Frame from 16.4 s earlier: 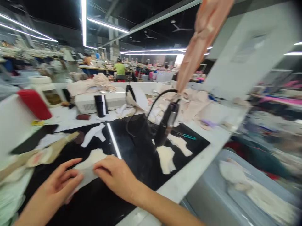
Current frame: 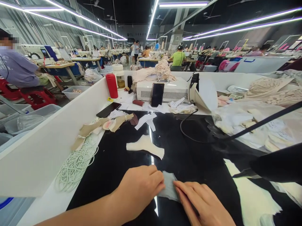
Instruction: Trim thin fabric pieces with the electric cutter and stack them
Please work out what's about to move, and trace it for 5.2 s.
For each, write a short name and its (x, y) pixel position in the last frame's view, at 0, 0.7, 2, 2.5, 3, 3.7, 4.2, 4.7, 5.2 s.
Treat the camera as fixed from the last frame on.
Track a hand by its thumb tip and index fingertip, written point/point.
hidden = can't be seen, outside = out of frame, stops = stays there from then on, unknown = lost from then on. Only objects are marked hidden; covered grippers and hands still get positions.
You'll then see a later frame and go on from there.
black electric cutter: (285, 164) (285, 164) (285, 164) hidden hidden (259, 150) (260, 150) (251, 149) (248, 146)
thin translucent fabric piece: (169, 186) (168, 186) (172, 186) (172, 183) (178, 194) stops
left hand: (161, 184)/(158, 187) (161, 181)/(159, 187) (181, 207)/(172, 186) (176, 196)/(171, 191) (185, 219)/(172, 193) (182, 216)/(173, 193) stops

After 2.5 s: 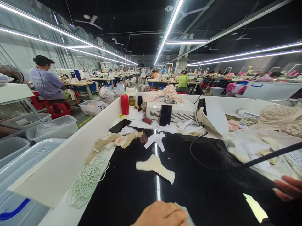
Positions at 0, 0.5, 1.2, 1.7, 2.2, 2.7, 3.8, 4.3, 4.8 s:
black electric cutter: hidden hidden (268, 182) (269, 182) (259, 180) (256, 177) outside outside outside
thin translucent fabric piece: (184, 215) outside outside outside outside outside outside outside outside
left hand: outside/(184, 225) outside outside outside outside outside outside outside outside

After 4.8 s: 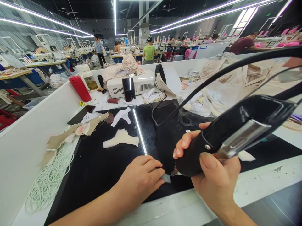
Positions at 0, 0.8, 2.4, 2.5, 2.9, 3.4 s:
black electric cutter: (235, 135) (233, 135) (199, 141) (186, 142) (150, 149) (149, 156)
thin translucent fabric piece: (165, 178) (167, 178) (147, 173) (147, 173) (141, 175) (139, 177)
left hand: (166, 180)/(165, 173) (171, 187)/(170, 179) (130, 190)/(132, 173) (129, 190)/(130, 179) (126, 190)/(126, 190) (123, 199)/(128, 192)
right hand: (200, 149)/(202, 130) (199, 151)/(202, 131) (179, 157)/(182, 132) (166, 158)/(173, 129) (130, 162)/(147, 133) (131, 164)/(146, 140)

